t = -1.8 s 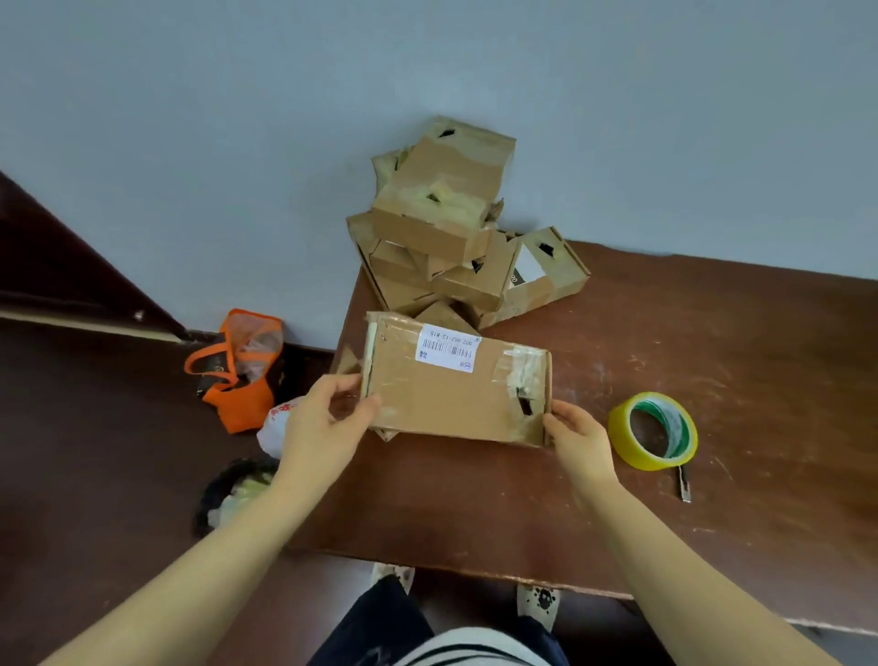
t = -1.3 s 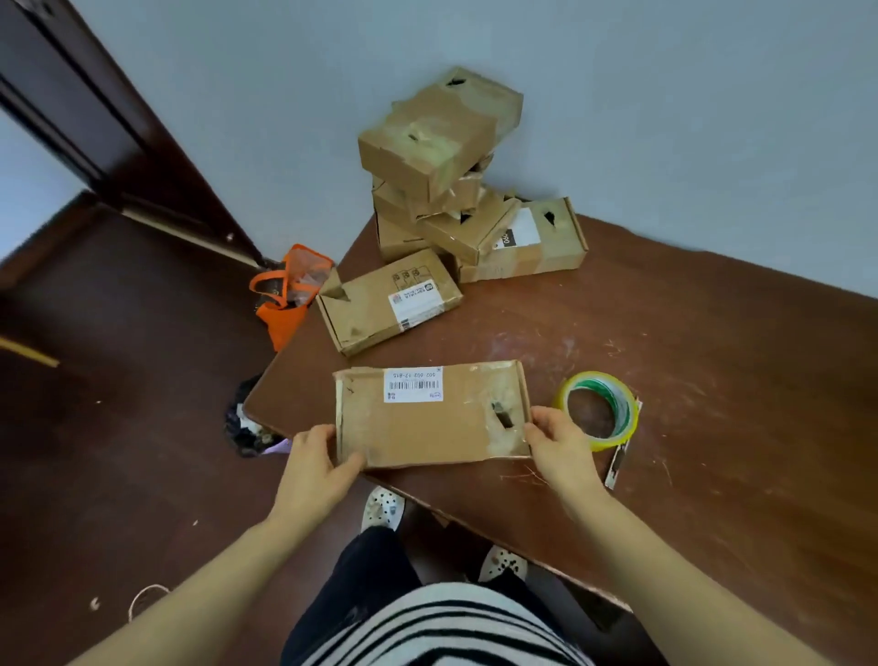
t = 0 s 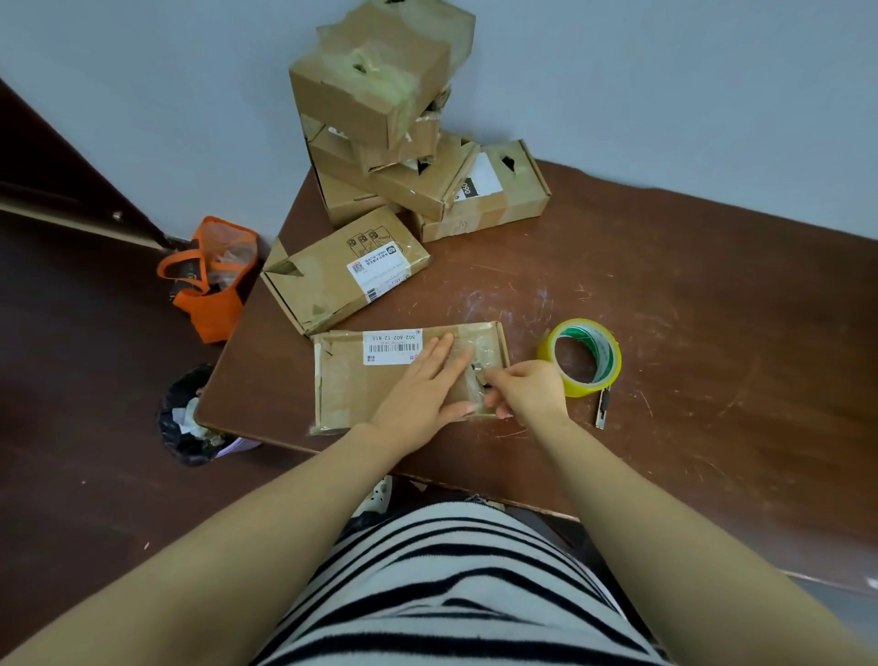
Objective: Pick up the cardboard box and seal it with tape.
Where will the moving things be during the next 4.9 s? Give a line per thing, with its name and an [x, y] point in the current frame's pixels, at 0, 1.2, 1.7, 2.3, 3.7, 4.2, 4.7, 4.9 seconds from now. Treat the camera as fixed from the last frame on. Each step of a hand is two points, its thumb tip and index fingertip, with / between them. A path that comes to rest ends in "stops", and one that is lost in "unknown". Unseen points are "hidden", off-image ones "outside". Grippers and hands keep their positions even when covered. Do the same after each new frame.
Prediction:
yellow tape roll: [579, 357] [579, 357] [579, 357] [579, 357] [576, 343] [557, 360] [577, 338] [565, 331]
left hand: [475, 400]/[467, 338] [474, 399]/[481, 360] [478, 400]/[477, 354] [480, 400]/[477, 353] [487, 363]/[481, 329] [544, 326]/[551, 309] [566, 274]/[565, 277] [539, 271]/[540, 280]
right hand: [489, 372]/[489, 396] [489, 415]/[489, 389] [489, 409]/[494, 388] [493, 412]/[494, 385] [571, 382]/[566, 370] [551, 406]/[547, 393] [596, 337]/[586, 342] [586, 310]/[569, 328]

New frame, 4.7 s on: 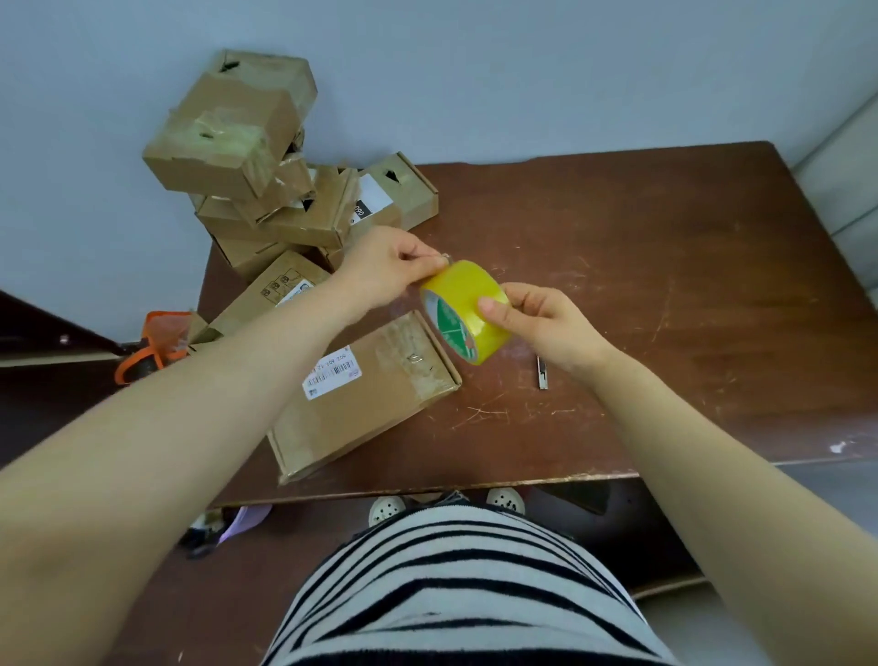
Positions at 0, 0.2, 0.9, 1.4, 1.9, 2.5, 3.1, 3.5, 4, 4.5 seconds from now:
yellow tape roll: [466, 312] [452, 309] [456, 323] [518, 347] [684, 430] [658, 422] stops
slim metal utility knife: [540, 368] [540, 368] [540, 368] [540, 368] [540, 368] [540, 368] [545, 331] [558, 355] [558, 425] [560, 465]
short strip of clear tape: hidden hidden [407, 267] [438, 277] [528, 387] [522, 421] stops
left hand: [444, 258]/[446, 261] [422, 263]/[423, 271] [397, 246]/[387, 255] [413, 245]/[408, 251] [488, 371]/[491, 376] [489, 413]/[492, 420] [492, 413]/[491, 420] [493, 407]/[492, 415] [491, 406]/[493, 418] [495, 401]/[493, 405]
right hand: [479, 305]/[472, 313] [457, 284]/[454, 305] [435, 267]/[448, 296] [511, 315]/[519, 340] [629, 402]/[664, 415] [534, 468]/[564, 415] [547, 345]/[558, 330] [553, 369]/[547, 386] [576, 446]/[568, 446] [583, 503]/[574, 490]

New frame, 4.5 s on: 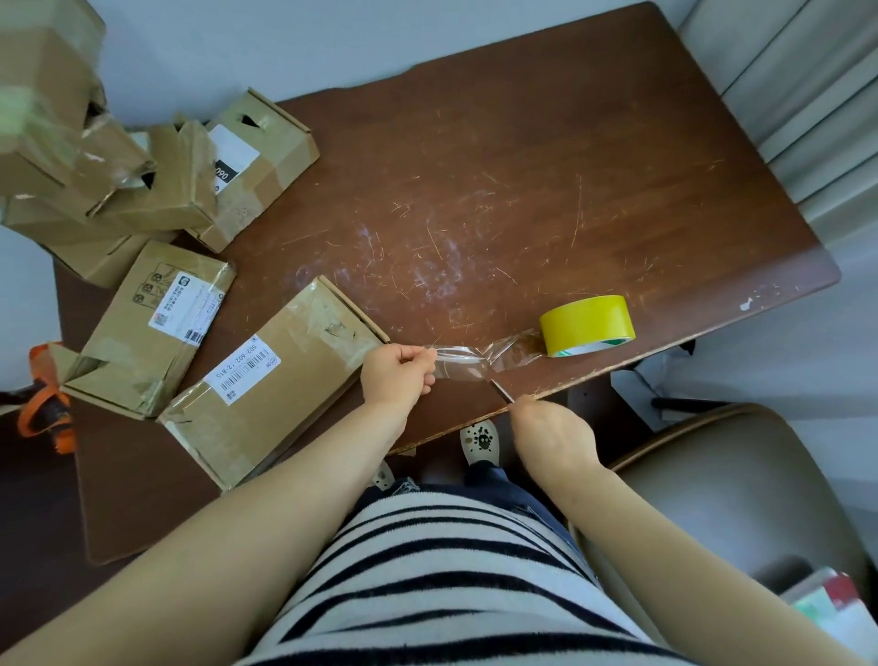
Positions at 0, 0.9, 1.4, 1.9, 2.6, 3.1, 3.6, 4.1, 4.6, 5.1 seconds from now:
slim metal utility knife: [506, 394] [466, 264] [472, 276] stops
short strip of clear tape: [461, 364] [410, 368] [344, 372] [318, 330] [312, 322] [319, 324] stops
left hand: [430, 349]/[429, 353] [378, 361]/[381, 367] [327, 361]/[328, 356] [305, 316]/[303, 310] [302, 298]/[309, 300] [304, 299]/[297, 288] [363, 338]/[329, 287] [348, 377]/[353, 312] [347, 370]/[340, 319] [340, 369]/[287, 306]
right hand: [535, 423]/[525, 412] [464, 269]/[470, 257] [371, 360]/[374, 361] [346, 320]/[351, 318] [344, 314]/[352, 319] [350, 317]/[373, 322] [362, 306]/[362, 328] [361, 304]/[365, 329] [354, 304]/[372, 332] [355, 302]/[374, 330]

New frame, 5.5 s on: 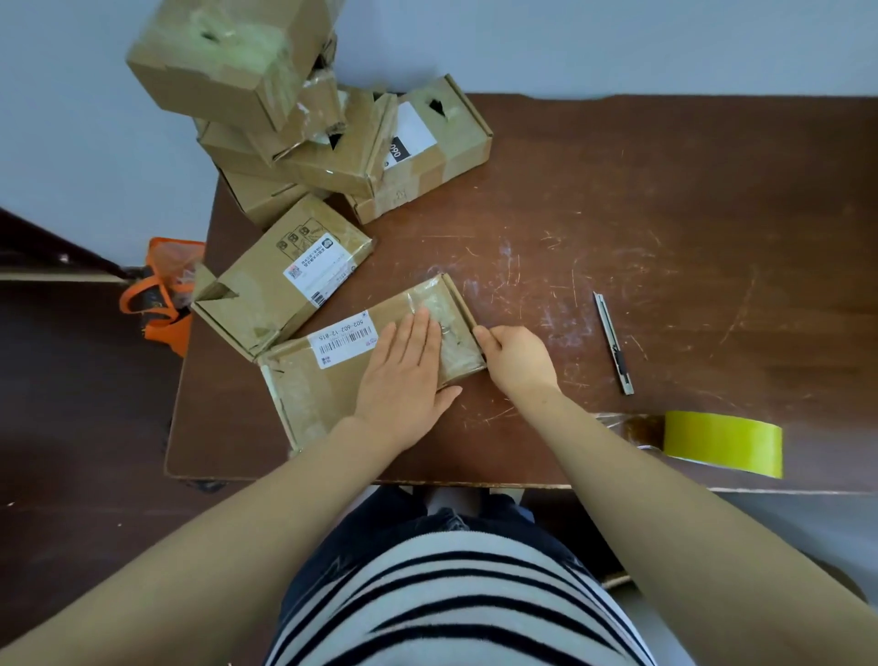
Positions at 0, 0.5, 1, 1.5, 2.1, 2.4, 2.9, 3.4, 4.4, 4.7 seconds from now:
yellow tape roll: [723, 444] [723, 444] [723, 444] [723, 444] [723, 444] [723, 444] [715, 440] [712, 441] [630, 430] [556, 410]
left hand: [461, 377]/[433, 310] [457, 377]/[423, 308] [446, 385]/[438, 325] [452, 376]/[452, 321] [440, 401]/[426, 323] [454, 405]/[436, 314] [547, 369]/[525, 304] [546, 385]/[545, 330] [507, 298]/[524, 339] [473, 300]/[476, 306]
right hand: [480, 324]/[488, 361] [480, 324]/[491, 360] [478, 323]/[484, 356] [481, 322]/[487, 358] [482, 328]/[493, 362] [566, 333]/[559, 324] [655, 435]/[661, 418] [669, 457]/[676, 431] [581, 357]/[590, 367] [503, 331]/[522, 349]

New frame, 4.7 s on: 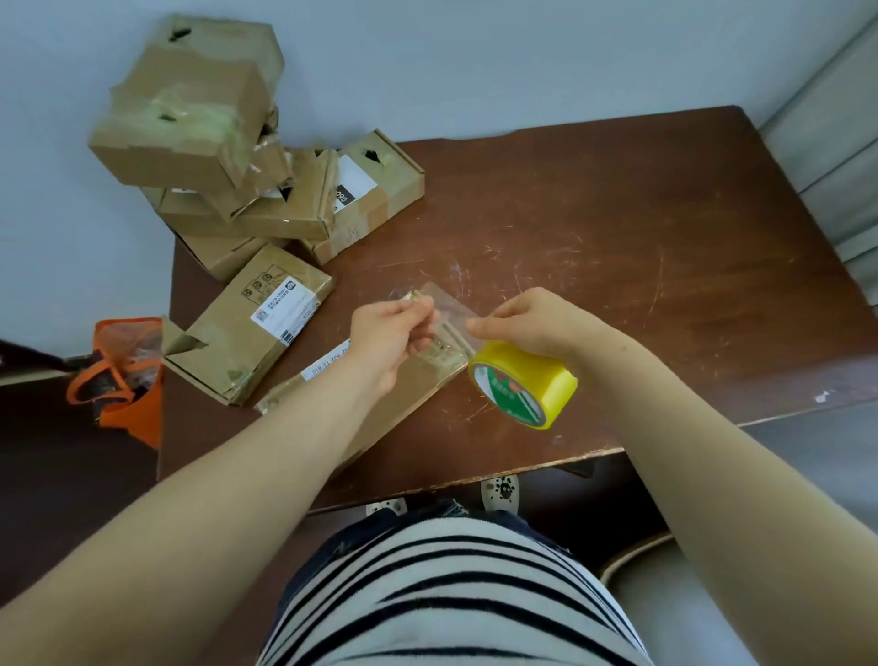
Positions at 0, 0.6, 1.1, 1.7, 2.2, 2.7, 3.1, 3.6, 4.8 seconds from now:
yellow tape roll: [523, 384] [492, 388] [503, 407] [488, 400] [489, 399] [491, 403] [502, 413] [499, 409] [502, 403]
left hand: [433, 306]/[437, 311] [372, 268]/[371, 273] [382, 284]/[381, 296] [392, 296]/[389, 301] [393, 293]/[376, 297] [392, 306]/[386, 311] [444, 284]/[409, 291] [454, 352]/[424, 313] [429, 406]/[426, 331]
right hand: [464, 323]/[483, 339] [466, 346]/[460, 345] [462, 361]/[457, 372] [474, 363]/[469, 384] [475, 367]/[469, 383] [479, 369]/[475, 376] [478, 381]/[478, 393] [473, 378]/[470, 381] [458, 359]/[453, 366]

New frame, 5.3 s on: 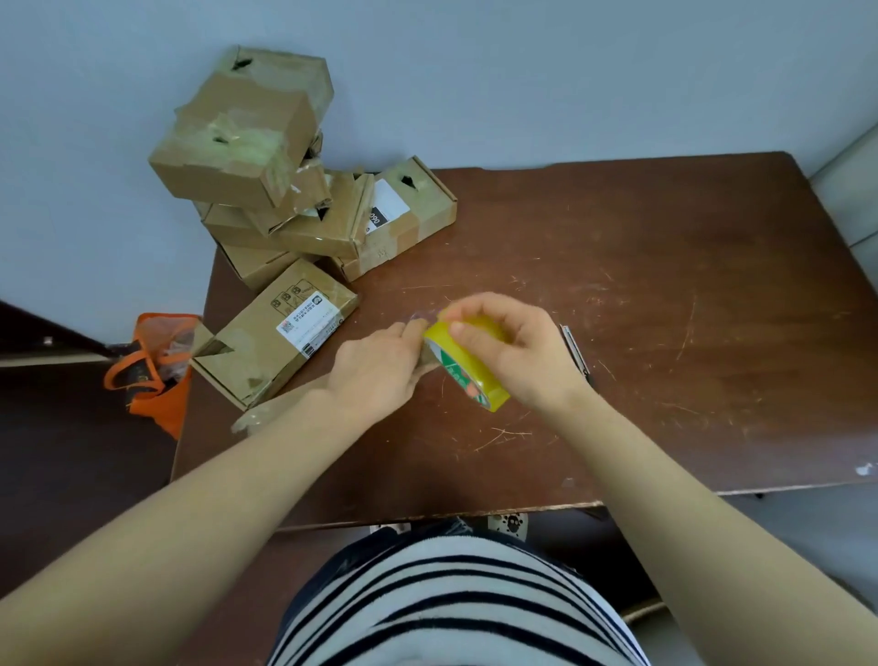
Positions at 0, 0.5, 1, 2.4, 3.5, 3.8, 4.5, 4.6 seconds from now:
flat cardboard box with barcode label: [346, 389] [370, 395] [385, 419] [388, 399] [375, 406] [376, 390] [367, 403] [367, 400]
yellow tape roll: [469, 364] [490, 419] [459, 361] [503, 461] [491, 372] [497, 393] [479, 375] [481, 372]
left hand: [429, 351]/[422, 316] [438, 363]/[429, 328] [436, 392]/[429, 318] [488, 338]/[453, 292] [430, 424]/[420, 375] [440, 365]/[438, 320] [437, 418]/[457, 294] [441, 405]/[457, 291]
right hand: [454, 329]/[441, 317] [470, 382]/[465, 384] [434, 322]/[437, 303] [471, 417]/[471, 422] [458, 331]/[455, 314] [471, 354]/[480, 347] [448, 336]/[466, 299] [451, 331]/[470, 293]

